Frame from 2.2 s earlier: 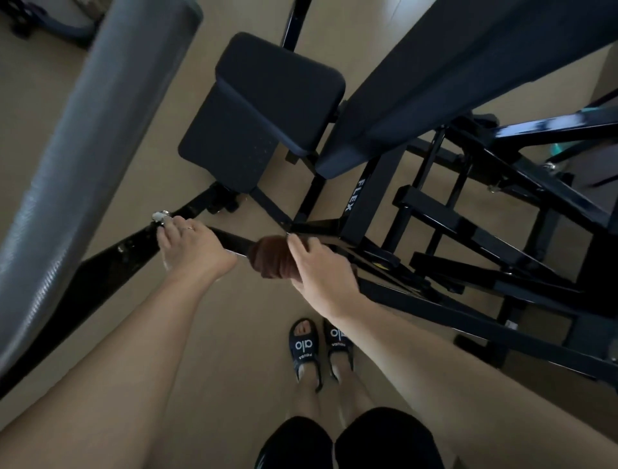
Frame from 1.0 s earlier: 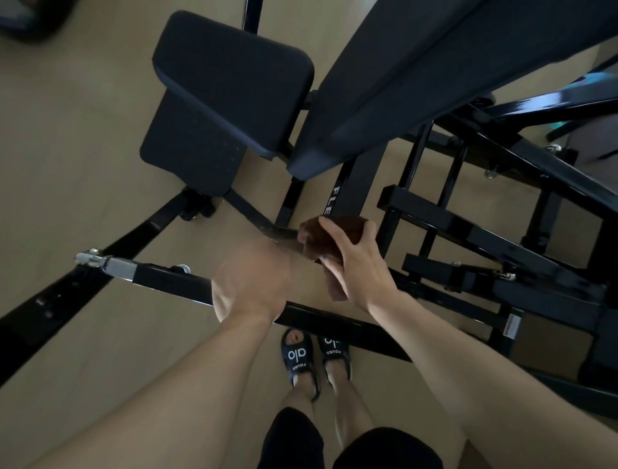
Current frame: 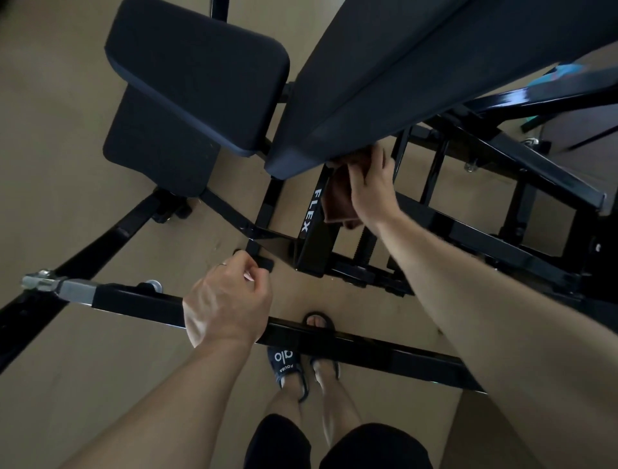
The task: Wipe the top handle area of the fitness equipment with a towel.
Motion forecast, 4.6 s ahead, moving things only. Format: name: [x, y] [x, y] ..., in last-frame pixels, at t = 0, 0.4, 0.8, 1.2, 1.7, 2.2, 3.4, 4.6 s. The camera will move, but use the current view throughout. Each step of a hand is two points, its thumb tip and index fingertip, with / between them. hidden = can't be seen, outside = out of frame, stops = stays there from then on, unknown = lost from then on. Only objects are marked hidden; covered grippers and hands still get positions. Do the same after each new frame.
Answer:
brown towel: [343, 191] [340, 194] [332, 234] [314, 254] [315, 235] [314, 236] [231, 372] [248, 278]
left hand: [252, 264]/[251, 278] [251, 267]/[252, 279] [250, 266]/[251, 279] [250, 268]/[251, 279] [252, 266]/[251, 280] [251, 266]/[250, 279] [223, 349]/[222, 330] [244, 258]/[252, 256]
right hand: [354, 158]/[367, 136] [349, 167]/[359, 143] [332, 221]/[336, 191] [312, 257]/[313, 222] [315, 231]/[318, 202] [313, 232]/[322, 203] [226, 369]/[236, 340] [256, 269]/[254, 270]

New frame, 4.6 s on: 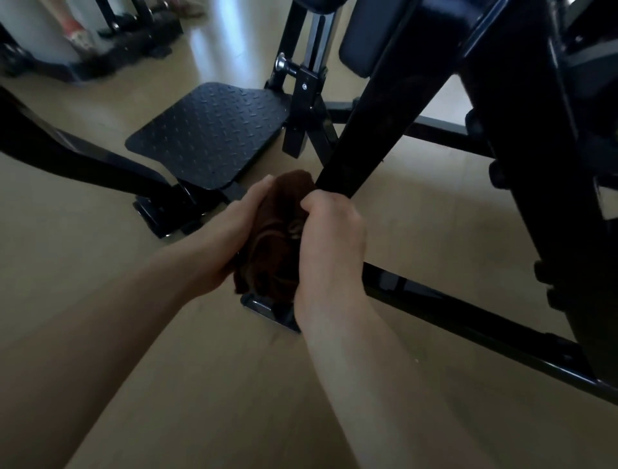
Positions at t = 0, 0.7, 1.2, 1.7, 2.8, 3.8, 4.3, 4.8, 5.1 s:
brown towel: [275, 237] [325, 118] [338, 161] [430, 7] [287, 248] [270, 290] [243, 198] [266, 209] [246, 190]
left hand: [278, 178]/[290, 213] [307, 65]/[323, 80] [336, 117]/[343, 119] outside [285, 226]/[286, 225] [257, 307]/[262, 291] [238, 198]/[240, 177] [264, 208]/[266, 196] [237, 197]/[240, 178]
right hand: [303, 196]/[298, 190] [402, 164]/[403, 142] [394, 162]/[367, 144] [366, 142]/[369, 128] [305, 266]/[315, 232] [273, 264]/[271, 259] [262, 252]/[268, 214] [256, 247]/[265, 224] [260, 250]/[266, 225]

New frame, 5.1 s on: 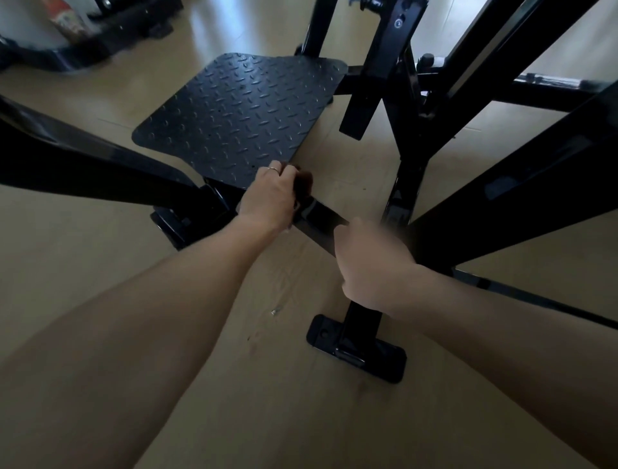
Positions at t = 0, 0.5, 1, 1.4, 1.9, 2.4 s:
brown towel: [300, 188] [306, 189] [350, 216] [301, 185] [349, 214] [301, 183]
left hand: [289, 198]/[290, 172] [296, 204]/[299, 171] [347, 223]/[349, 200] [293, 201]/[294, 174] [345, 231]/[361, 202] [289, 200]/[297, 167]
right hand: [339, 274]/[343, 237] [350, 273]/[345, 236] [353, 266]/[348, 223] [360, 275]/[348, 226] [356, 272]/[348, 225] [360, 276]/[347, 227]

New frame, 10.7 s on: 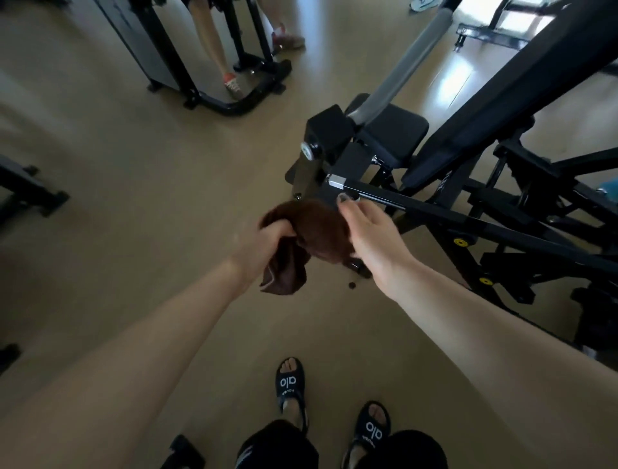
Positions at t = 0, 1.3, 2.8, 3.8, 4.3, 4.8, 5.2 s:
brown towel: [304, 240] [314, 150] [316, 160] [306, 192] [304, 200] [296, 194] [311, 199]
left hand: [296, 227]/[299, 225] [308, 133]/[311, 144] [309, 147]/[312, 156] unknown
right hand: [339, 192]/[333, 208] [345, 113]/[344, 116] [303, 110]/[319, 95] [289, 167]/[301, 167] unknown

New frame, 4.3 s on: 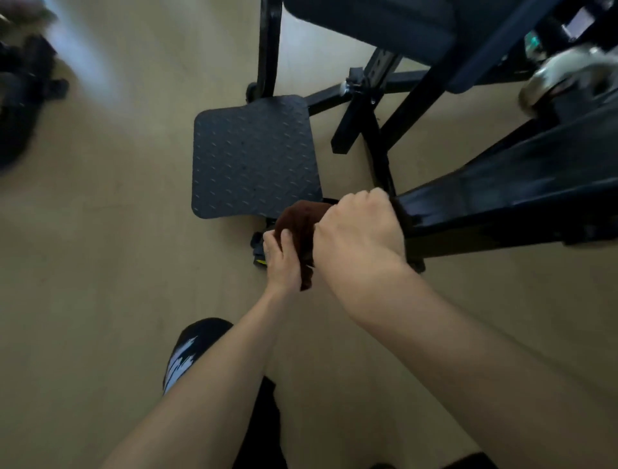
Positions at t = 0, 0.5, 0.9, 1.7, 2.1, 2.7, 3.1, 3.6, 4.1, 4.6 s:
brown towel: [301, 230] [305, 229] [288, 220] [284, 218] [280, 218] [298, 231] [302, 239] [388, 305] [417, 283] [393, 283]
left hand: [289, 233]/[288, 236] [296, 229]/[300, 232] [274, 214]/[274, 220] [270, 212]/[266, 217] [266, 214]/[261, 219] [291, 228]/[296, 232] [300, 230]/[300, 237] [390, 299]/[387, 293] [429, 268]/[419, 261] [398, 273]/[396, 273]

